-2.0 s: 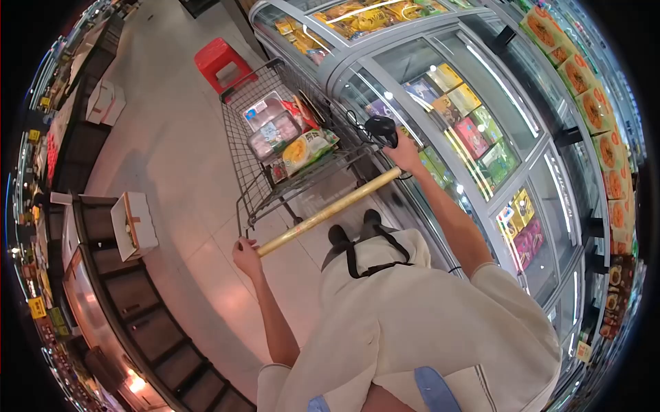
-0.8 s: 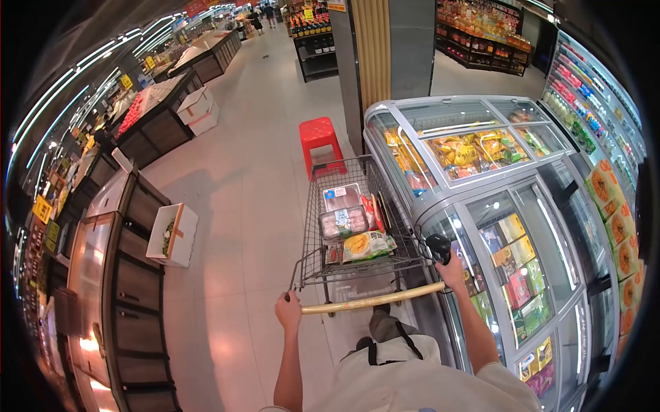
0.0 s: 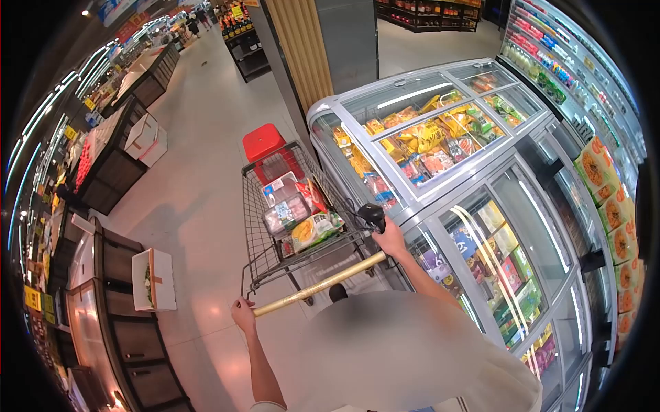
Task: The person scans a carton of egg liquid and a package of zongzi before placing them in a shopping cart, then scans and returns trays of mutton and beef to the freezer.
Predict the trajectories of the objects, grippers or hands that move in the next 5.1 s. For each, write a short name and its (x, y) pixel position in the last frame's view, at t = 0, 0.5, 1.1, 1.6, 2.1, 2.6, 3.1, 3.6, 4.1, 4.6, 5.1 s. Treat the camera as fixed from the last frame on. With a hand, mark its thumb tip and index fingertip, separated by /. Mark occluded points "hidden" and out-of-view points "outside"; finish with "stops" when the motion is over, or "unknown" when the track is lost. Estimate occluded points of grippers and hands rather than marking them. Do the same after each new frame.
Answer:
wire shopping cart: (299, 221) (287, 201) (285, 192) (279, 185) stops
black corded barcode scanner: (372, 217) (349, 187) (339, 164) (424, 74) (410, 76) (410, 82) (450, 114) (423, 103) (387, 115) (388, 109) (393, 108)
sliding glass freezer lid: (400, 102) (400, 102) (400, 102) (400, 102) (395, 110) (401, 113) (441, 149) (442, 142) stops
left hand: (239, 297)/(248, 302) (224, 261)/(232, 267) (223, 237)/(227, 244) (278, 161)/(280, 163) (348, 141)/(349, 142) (353, 142)/(355, 144) (370, 140)/(372, 141) (371, 113)/(372, 113) (381, 128)/(374, 133) (387, 134)/(372, 139) (385, 126)/(377, 135)
right hand: (374, 233)/(380, 218) (349, 202)/(357, 189) (338, 175)/(345, 166) (414, 79)/(417, 80) (401, 79)/(408, 82) (405, 85)/(411, 86) (442, 118)/(444, 118) (420, 102)/(418, 105) (382, 117)/(384, 121) (383, 112)/(383, 114) (387, 108)/(387, 110)

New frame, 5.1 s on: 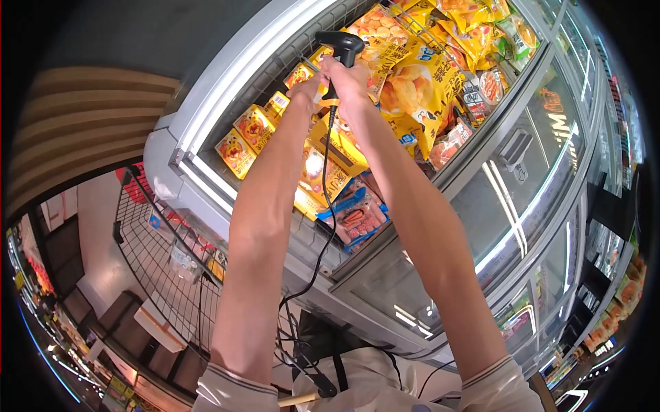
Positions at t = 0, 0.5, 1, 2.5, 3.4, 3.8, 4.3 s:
black corded barcode scanner: (342, 50) (455, 110) outside outside outside outside outside
yellow egg liquid carton: (305, 76) (302, 114) outside outside outside outside outside
left hand: (322, 72)/(307, 88) (286, 118)/(302, 118) outside outside outside outside outside
right hand: (324, 56)/(325, 60) (429, 138)/(413, 116) outside outside outside outside outside

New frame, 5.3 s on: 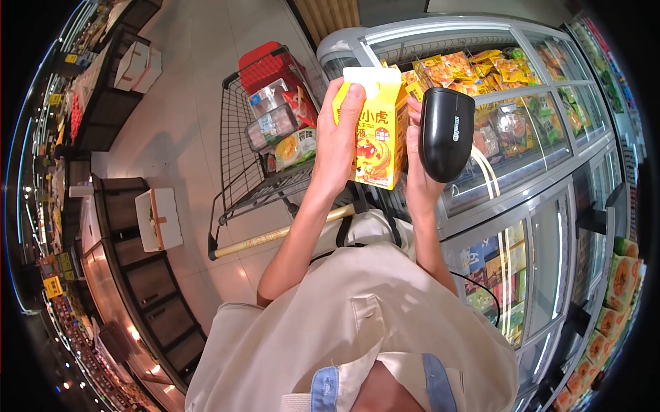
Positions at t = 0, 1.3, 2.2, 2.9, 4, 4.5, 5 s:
black corded barcode scanner: (447, 134) (449, 121) (418, 112) (419, 128) (439, 126) (430, 157) (420, 145)
yellow egg liquid carton: (373, 128) (391, 151) (369, 131) (356, 123) (364, 128) (328, 107) (337, 117)
left hand: (353, 84)/(368, 84) (397, 145)/(384, 121) (346, 107)/(369, 108) (328, 107)/(354, 99) (351, 117)/(356, 107) (311, 99)/(309, 100) (316, 104)/(322, 101)
right hand: (407, 124)/(415, 105) (419, 121)/(421, 111) (394, 129)/(393, 123) (361, 142)/(388, 113) (406, 123)/(406, 121) (403, 172)/(402, 164) (392, 148)/(393, 136)

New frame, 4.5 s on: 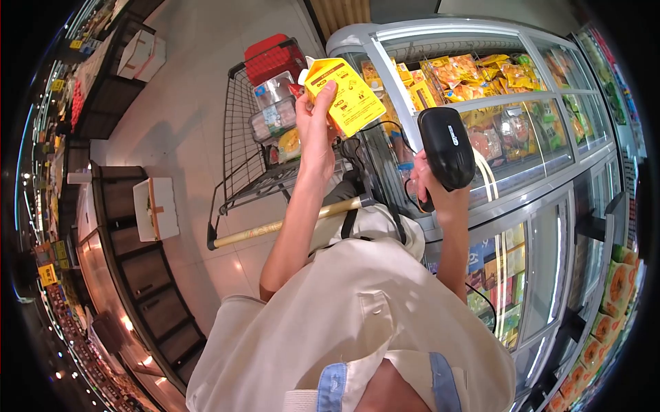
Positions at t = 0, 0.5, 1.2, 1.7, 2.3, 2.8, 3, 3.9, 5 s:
black corded barcode scanner: (444, 150) (434, 138) (426, 131) (424, 135) (428, 138) (433, 142) (435, 144) stops
yellow egg liquid carton: (343, 96) (353, 106) (373, 114) (363, 110) (372, 114) (380, 117) (383, 118) (387, 121) (389, 119)
left hand: (328, 86)/(323, 88) (335, 90)/(338, 89) (358, 96)/(356, 86) (326, 88)/(359, 80) (330, 85)/(359, 82) (324, 87)/(367, 82) (330, 89)/(369, 82) (346, 88)/(372, 78) unknown
right hand: (417, 163)/(416, 156) (407, 140)/(407, 129) (392, 142)/(400, 125) (376, 156)/(399, 138) (401, 152)/(409, 128) (403, 157)/(413, 137) (405, 159)/(413, 139) stops

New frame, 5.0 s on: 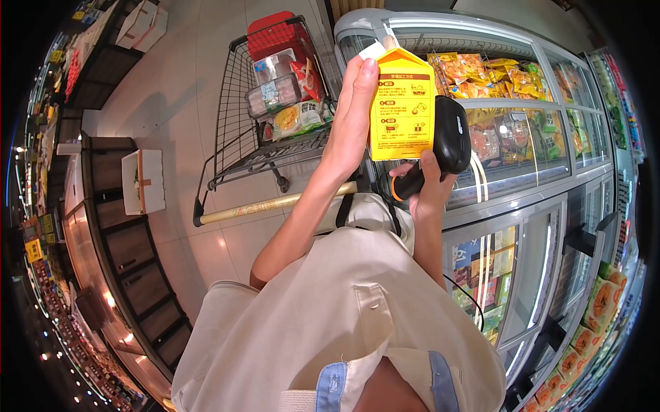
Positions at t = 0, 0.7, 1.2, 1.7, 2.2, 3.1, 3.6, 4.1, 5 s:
black corded barcode scanner: (449, 138) (448, 137) (450, 138) (449, 138) (448, 139) (462, 152) (459, 151) (426, 191) (334, 82)
yellow egg liquid carton: (401, 104) (400, 104) (402, 104) (401, 104) (401, 105) (369, 103) (384, 104) (367, 113) (244, 79)
right hand: (419, 150)/(426, 131) (418, 149)/(425, 130) (420, 148)/(427, 129) (418, 148)/(426, 129) (418, 150)/(426, 130) (407, 155)/(435, 120) (408, 158)/(430, 127) (407, 245)/(410, 189) (317, 95)/(320, 90)

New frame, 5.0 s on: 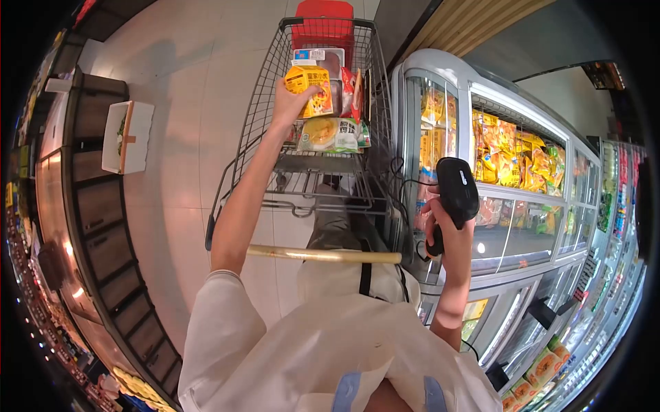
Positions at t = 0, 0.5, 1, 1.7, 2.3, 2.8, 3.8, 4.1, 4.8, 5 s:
black corded barcode scanner: (455, 196) (425, 161) (363, 44) (362, 47) (529, 145) (505, 172) (453, 180) (478, 176) (491, 180) (521, 177)
yellow egg liquid carton: (310, 91) (344, 49) (348, 49) (351, 49) (363, 53) stops
flat yellow food box: (468, 151) (468, 151) (468, 151) (468, 151) (468, 151) (468, 151) (468, 151) (475, 155) (485, 146) (510, 141)
left hand: (319, 89)/(298, 82) (351, 49)/(334, 44) (356, 51)/(345, 50) (351, 56)/(352, 41) (388, 80)/(390, 76) (489, 149)/(488, 135) (464, 146)/(455, 134) (479, 143)/(461, 130) (495, 141)/(473, 119) (511, 135)/(487, 112)
right hand: (433, 202)/(432, 189) (406, 168)/(410, 161) (355, 50)/(362, 50) (354, 54)/(361, 53) (531, 150)/(523, 136) (509, 164)/(501, 161) (451, 168)/(446, 177) (478, 168)/(474, 175) (491, 167)/(485, 171) (516, 165)/(513, 171)

